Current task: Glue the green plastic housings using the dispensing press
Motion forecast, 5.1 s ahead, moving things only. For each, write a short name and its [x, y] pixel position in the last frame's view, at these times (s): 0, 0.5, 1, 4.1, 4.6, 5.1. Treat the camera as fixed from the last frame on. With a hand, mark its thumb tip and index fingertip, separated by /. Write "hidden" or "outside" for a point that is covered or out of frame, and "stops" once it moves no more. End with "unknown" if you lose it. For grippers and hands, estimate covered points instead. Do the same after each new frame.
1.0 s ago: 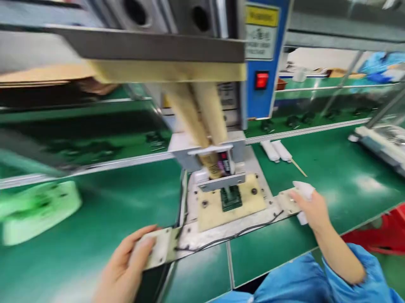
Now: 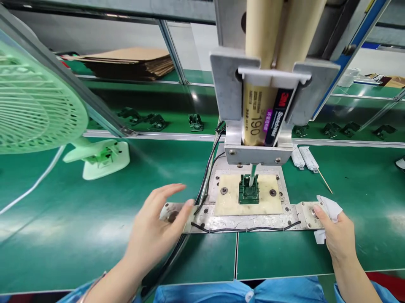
green plastic housing: [249, 189] [247, 195] outside hidden hidden hidden
green plastic housing: [196, 123] [196, 123] [196, 123] [196, 123] [196, 121] [183, 169]
white wiping cloth: [328, 214] [327, 213] outside hidden hidden [336, 227]
left hand: [194, 201]/[188, 188] [251, 197]/[247, 184] outside [231, 127]/[223, 113] [205, 122]/[197, 116] [185, 171]/[181, 157]
right hand: [314, 205]/[318, 200] [313, 205]/[317, 200] outside/[304, 292] unknown

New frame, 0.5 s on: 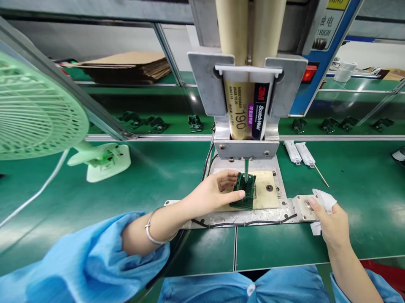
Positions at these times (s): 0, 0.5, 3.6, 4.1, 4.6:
green plastic housing: [244, 191] outside hidden hidden hidden
green plastic housing: [196, 124] [196, 124] [196, 124] [193, 122] [181, 168]
white wiping cloth: [323, 206] [313, 297] hidden hidden [332, 219]
left hand: [246, 193]/[243, 181] [227, 290]/outside [227, 126]/[220, 113] [202, 122]/[194, 117] [182, 171]/[179, 158]
right hand: [309, 199]/[313, 194] outside/[297, 279] unknown

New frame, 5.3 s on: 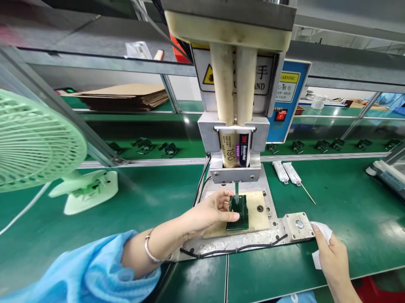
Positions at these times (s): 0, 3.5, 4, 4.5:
white wiping cloth: [321, 238] [307, 222] [307, 221] [312, 224]
right hand: [313, 227]/[310, 230] [298, 212]/[295, 210] [298, 212]/[296, 212] [300, 216]/[302, 212]

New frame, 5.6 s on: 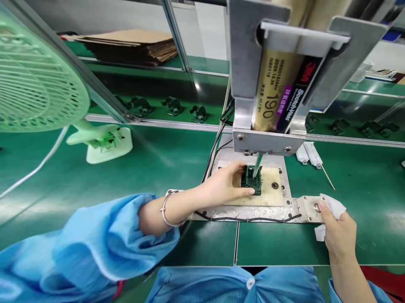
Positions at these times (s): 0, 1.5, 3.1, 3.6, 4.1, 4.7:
green plastic housing: [251, 180] outside [219, 112] [227, 114] hidden hidden
green plastic housing: [199, 113] [199, 113] [199, 113] [209, 109] [188, 152] [251, 183]
white wiping cloth: [330, 211] outside hidden hidden [338, 220] [338, 221]
left hand: [255, 192]/[250, 169] outside/[240, 291] [226, 114]/[221, 104] [217, 110]/[212, 102] [191, 151]/[195, 136] [254, 190]/[247, 168]
right hand: [318, 201]/[321, 199] outside unknown

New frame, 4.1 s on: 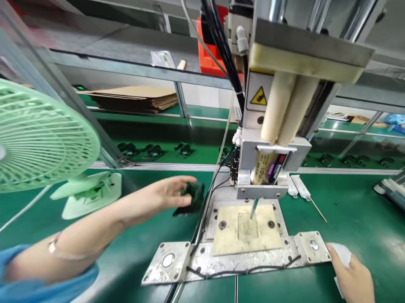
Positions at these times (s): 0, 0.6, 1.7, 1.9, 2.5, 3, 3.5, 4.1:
green plastic housing: [191, 199] [248, 223] stops
white wiping cloth: [341, 258] [341, 259] [336, 251] [333, 249] [330, 246] [331, 246] [334, 248] [330, 246]
left hand: [194, 197]/[196, 181] [254, 233]/[245, 208] [246, 264]/[242, 231] [190, 246]/[190, 228] [177, 244]/[179, 239] stops
right hand: [328, 248]/[331, 261] [329, 247]/[328, 255] [324, 236]/[323, 239] [318, 236]/[319, 236] [316, 237]/[318, 232] [317, 237]/[320, 233] [317, 241]/[320, 231] [317, 236]/[318, 231]

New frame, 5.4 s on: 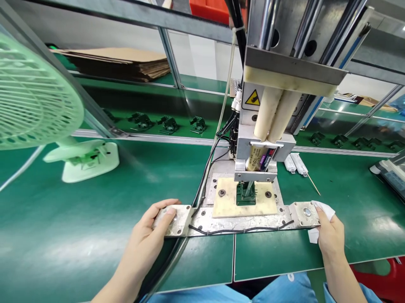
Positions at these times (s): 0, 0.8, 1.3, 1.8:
green plastic housing: [246, 194] [246, 194] [246, 194] [240, 212]
left hand: [176, 207]/[177, 205] [177, 207]/[177, 204] [240, 207]/[231, 179] [249, 207]/[244, 200]

